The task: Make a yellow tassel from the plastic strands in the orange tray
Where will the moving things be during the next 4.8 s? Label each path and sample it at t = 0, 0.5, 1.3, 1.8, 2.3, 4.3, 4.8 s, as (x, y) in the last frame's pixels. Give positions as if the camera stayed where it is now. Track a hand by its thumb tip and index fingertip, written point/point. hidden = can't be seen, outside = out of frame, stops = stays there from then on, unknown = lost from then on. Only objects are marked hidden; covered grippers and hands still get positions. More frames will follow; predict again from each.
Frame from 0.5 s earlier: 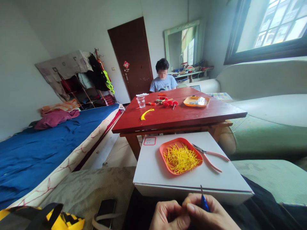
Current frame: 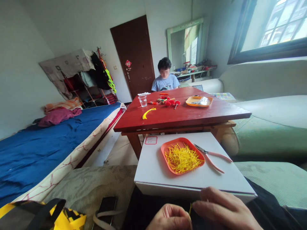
blue-handled awl: hidden hidden hidden (225, 216) (203, 193) hidden (182, 194)
yellow plastic strand: (190, 208) (193, 221) (194, 223) (192, 207) (187, 206) (174, 196) (174, 186)
right hand: (201, 209)/(190, 205) outside/(197, 223) (201, 215)/(201, 226) (205, 200)/(208, 216) (188, 213)/(194, 214) unknown

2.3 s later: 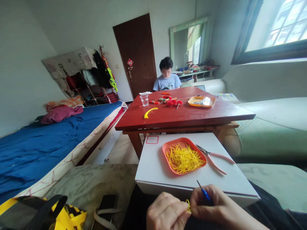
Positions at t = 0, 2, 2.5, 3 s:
blue-handled awl: (205, 194) hidden (184, 194) (187, 198)
yellow plastic strand: (188, 206) (176, 195) (175, 186) (177, 194)
left hand: (188, 211)/(191, 208) (179, 195)/(178, 206) (174, 187)/(177, 197) (177, 199)/(176, 202)

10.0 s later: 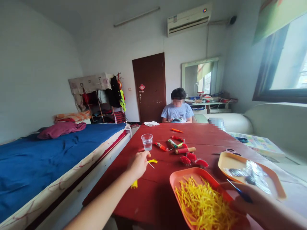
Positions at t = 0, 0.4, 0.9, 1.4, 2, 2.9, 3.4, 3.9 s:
orange tray of yellow strands: (205, 201) (174, 179) (177, 177) stops
blue-handled awl: (243, 195) (199, 171) (200, 150) (198, 145) stops
yellow plastic strand: hidden hidden hidden hidden hidden (197, 137) (192, 140) (186, 147)
red glue tube: (162, 147) (162, 147) (162, 147) (162, 147) (162, 147) (162, 147) (176, 135) (176, 145)
left hand: (149, 160)/(150, 158) (140, 156)/(148, 153) (178, 165)/(182, 167) (180, 169)/(182, 172) (178, 165)/(184, 168) (184, 141)/(183, 141) (178, 139)/(180, 139) (180, 147)/(175, 150)
right hand: (233, 197)/(220, 192) (195, 178)/(187, 171) (201, 146)/(197, 145) (193, 159)/(187, 161) (186, 166)/(189, 174) (201, 139)/(201, 144) (197, 144)/(196, 149) (190, 151)/(189, 154)

